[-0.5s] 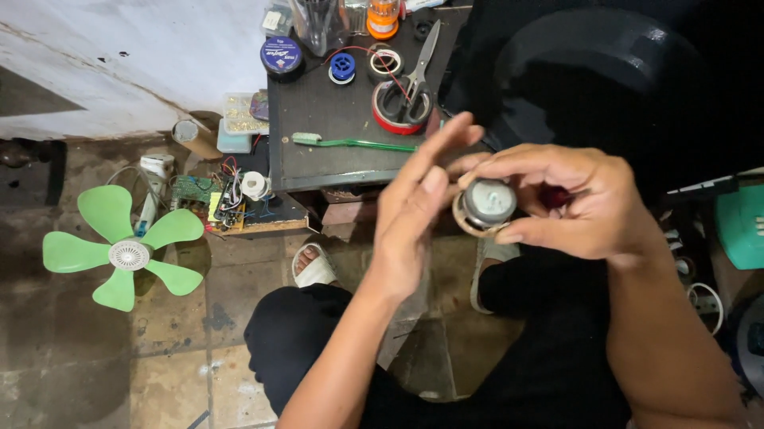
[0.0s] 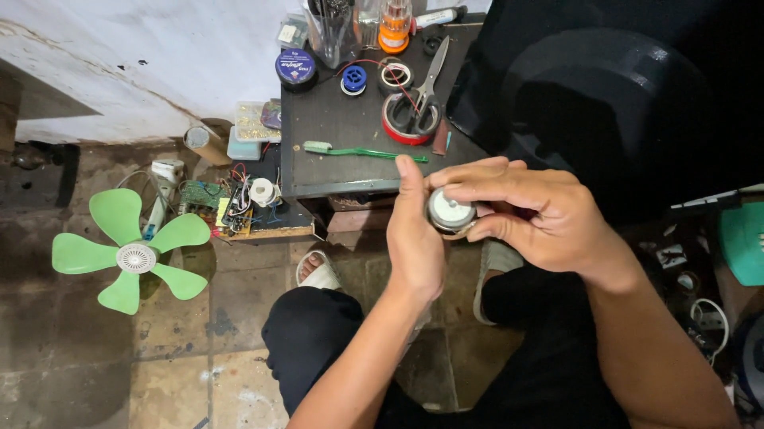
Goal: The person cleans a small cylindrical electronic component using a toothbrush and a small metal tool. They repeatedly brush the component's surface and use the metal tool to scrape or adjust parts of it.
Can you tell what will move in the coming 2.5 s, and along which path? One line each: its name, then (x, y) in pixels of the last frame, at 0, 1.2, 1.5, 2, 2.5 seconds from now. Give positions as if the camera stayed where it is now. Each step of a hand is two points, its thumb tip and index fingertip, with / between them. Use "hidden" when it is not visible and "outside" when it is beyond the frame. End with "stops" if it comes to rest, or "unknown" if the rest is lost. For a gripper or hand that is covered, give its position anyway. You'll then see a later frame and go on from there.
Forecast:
small round metal component with white top: (451, 211) (403, 186) (422, 180) (418, 196) (416, 203)
left hand: (403, 162)/(472, 174) (339, 168)/(421, 150) (372, 151)/(434, 129) (359, 160)/(447, 170) (345, 180)/(438, 192)
right hand: (467, 230)/(452, 196) (457, 221)/(443, 221) (469, 217)/(447, 206) (461, 220)/(451, 211) (456, 225)/(444, 215)

